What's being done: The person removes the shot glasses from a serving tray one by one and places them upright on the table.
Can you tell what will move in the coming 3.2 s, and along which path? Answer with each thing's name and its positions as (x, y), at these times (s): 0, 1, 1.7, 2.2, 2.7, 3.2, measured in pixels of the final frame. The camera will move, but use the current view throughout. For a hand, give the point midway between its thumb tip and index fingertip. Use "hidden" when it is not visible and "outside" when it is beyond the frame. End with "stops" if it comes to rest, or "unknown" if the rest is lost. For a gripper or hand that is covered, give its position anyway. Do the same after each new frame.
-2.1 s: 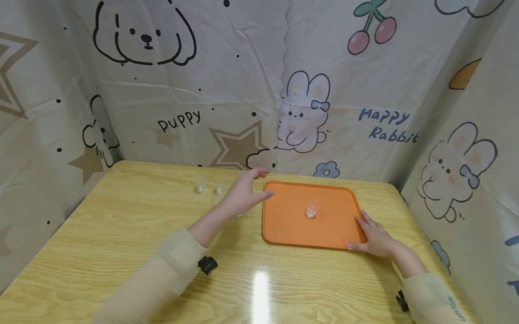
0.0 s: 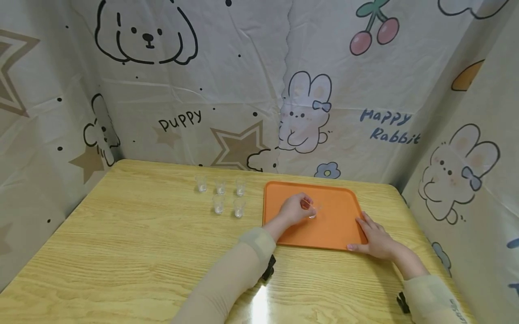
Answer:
clear shot glass: (312, 210) (301, 206) (274, 190) (231, 189) (202, 198) hidden
left hand: (311, 206) (302, 201) (275, 182) (233, 185) (205, 194) unknown

